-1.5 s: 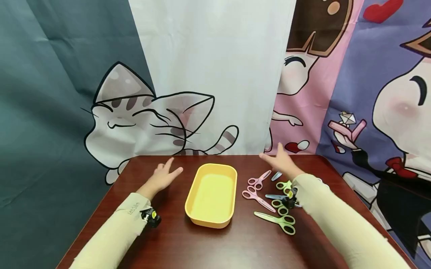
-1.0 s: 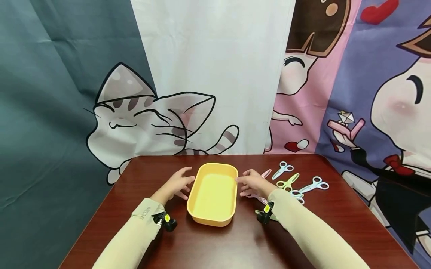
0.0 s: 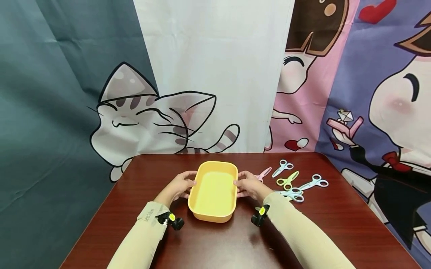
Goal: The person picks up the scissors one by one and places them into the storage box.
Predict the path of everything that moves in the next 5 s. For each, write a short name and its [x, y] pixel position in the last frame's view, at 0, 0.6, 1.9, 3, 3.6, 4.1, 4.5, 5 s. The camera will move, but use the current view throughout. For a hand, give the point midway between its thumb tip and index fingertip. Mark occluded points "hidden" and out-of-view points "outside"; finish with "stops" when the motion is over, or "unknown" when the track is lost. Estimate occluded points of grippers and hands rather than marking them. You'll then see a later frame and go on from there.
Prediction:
yellow storage box: [213, 191] [219, 191] [225, 190] stops
light blue scissors: [290, 194] [290, 194] [290, 194] [290, 194] [287, 195] [285, 193] [283, 190] [272, 177]
left hand: [197, 178] [199, 179] [204, 178] stops
right hand: [234, 180] [237, 178] [242, 176] [295, 175] [283, 192] [281, 195] [281, 192] [269, 179]

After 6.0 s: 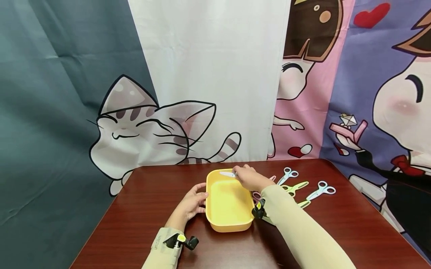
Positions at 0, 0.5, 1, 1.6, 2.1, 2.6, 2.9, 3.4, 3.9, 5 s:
light blue scissors: [233, 175] [226, 178] [223, 182] [221, 185] [223, 188] [223, 188] [223, 188] [229, 191] stops
right hand: [234, 177] [227, 183] [224, 186] [222, 188] [223, 188] [223, 188] [223, 188] [232, 172] [275, 180] [293, 191]

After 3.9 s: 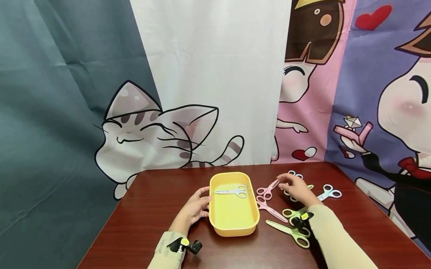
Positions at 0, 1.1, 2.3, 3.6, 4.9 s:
small green scissors: [307, 188] [295, 193] [285, 178] [226, 187] [226, 200]
right hand: [279, 183] [298, 194] [288, 178] [228, 187] [229, 200]

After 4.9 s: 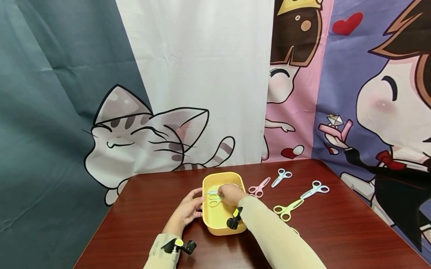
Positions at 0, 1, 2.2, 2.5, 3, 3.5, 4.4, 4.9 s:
small light blue scissors: [281, 176] [281, 176] [281, 176] [282, 174] [281, 174] [281, 173] [241, 165] [249, 167]
right hand: [221, 199] [220, 199] [270, 175] [275, 180] [282, 182] [282, 181] [246, 171] [254, 174]

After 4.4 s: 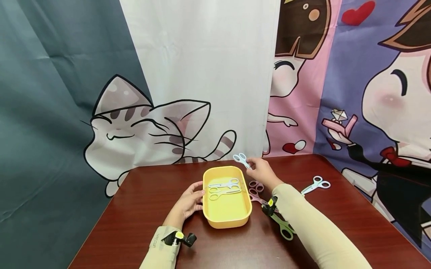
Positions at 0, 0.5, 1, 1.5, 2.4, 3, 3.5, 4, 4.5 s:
small light blue scissors: [243, 161] [251, 163] [269, 171] [279, 176] [282, 179] stops
light blue scissors: [315, 185] [315, 185] [315, 185] [315, 185] [305, 191] [311, 187] [305, 185] [284, 172] [239, 175]
right hand: [247, 166] [255, 169] [272, 177] [281, 182] [306, 182] [312, 188] [307, 187] [285, 174] [238, 177]

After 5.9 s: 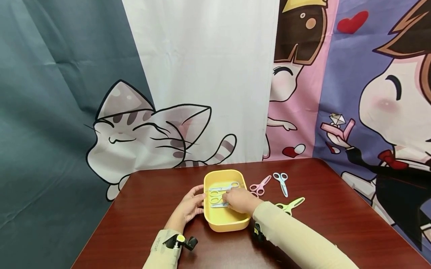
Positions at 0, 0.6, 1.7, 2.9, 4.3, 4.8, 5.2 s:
small pink scissors: [260, 186] [260, 186] [260, 186] [263, 188] [259, 177] [244, 173] [229, 179]
right hand: [227, 206] [227, 206] [266, 180] [268, 187] [263, 179] [249, 176] [234, 183]

